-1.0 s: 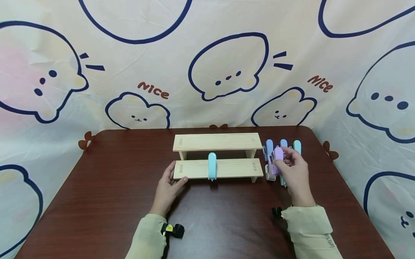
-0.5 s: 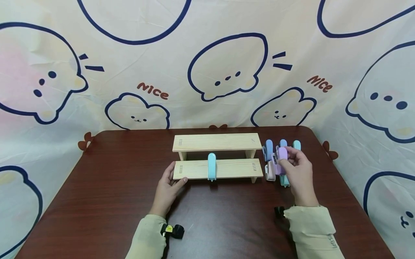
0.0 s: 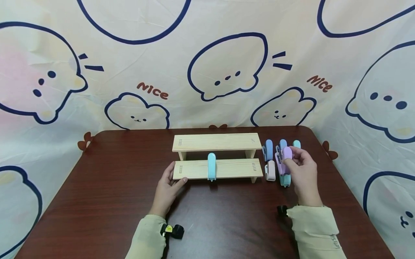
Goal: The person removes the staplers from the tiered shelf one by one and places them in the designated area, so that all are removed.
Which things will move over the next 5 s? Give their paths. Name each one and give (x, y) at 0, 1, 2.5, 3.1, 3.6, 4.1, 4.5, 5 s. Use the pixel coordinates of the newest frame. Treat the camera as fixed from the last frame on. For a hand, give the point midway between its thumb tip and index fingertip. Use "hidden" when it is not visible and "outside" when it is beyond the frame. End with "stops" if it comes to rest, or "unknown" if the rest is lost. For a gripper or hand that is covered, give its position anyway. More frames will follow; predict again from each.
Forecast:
purple stapler: (285, 159) (297, 160) (302, 167) (301, 171) stops
right hand: (281, 152) (294, 152) (299, 159) (296, 163) (296, 166) stops

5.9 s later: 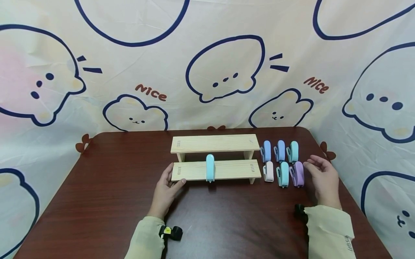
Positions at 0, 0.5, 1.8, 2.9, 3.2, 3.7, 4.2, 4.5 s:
right hand: (301, 157) (297, 155) (265, 155) (232, 165) (225, 167) (218, 168) (211, 168) (208, 167)

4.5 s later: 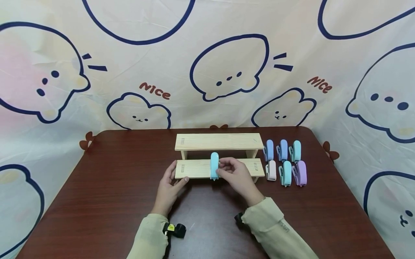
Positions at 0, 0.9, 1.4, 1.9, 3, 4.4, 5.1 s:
light blue stapler: (215, 166) (214, 166) (214, 167) (219, 169) (243, 165) (277, 158) (287, 157)
right hand: (211, 166) (207, 161) (205, 161) (210, 163) (235, 158) (270, 150) (281, 149)

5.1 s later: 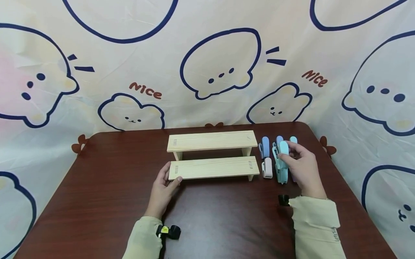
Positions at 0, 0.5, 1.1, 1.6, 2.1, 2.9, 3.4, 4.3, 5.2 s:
light blue stapler: (282, 155) (290, 155) (299, 155) (307, 156) (312, 157) (315, 162) (314, 165) (311, 169) (310, 169)
right hand: (276, 146) (284, 147) (295, 147) (303, 148) (308, 149) (311, 154) (311, 157) (306, 160) (305, 161)

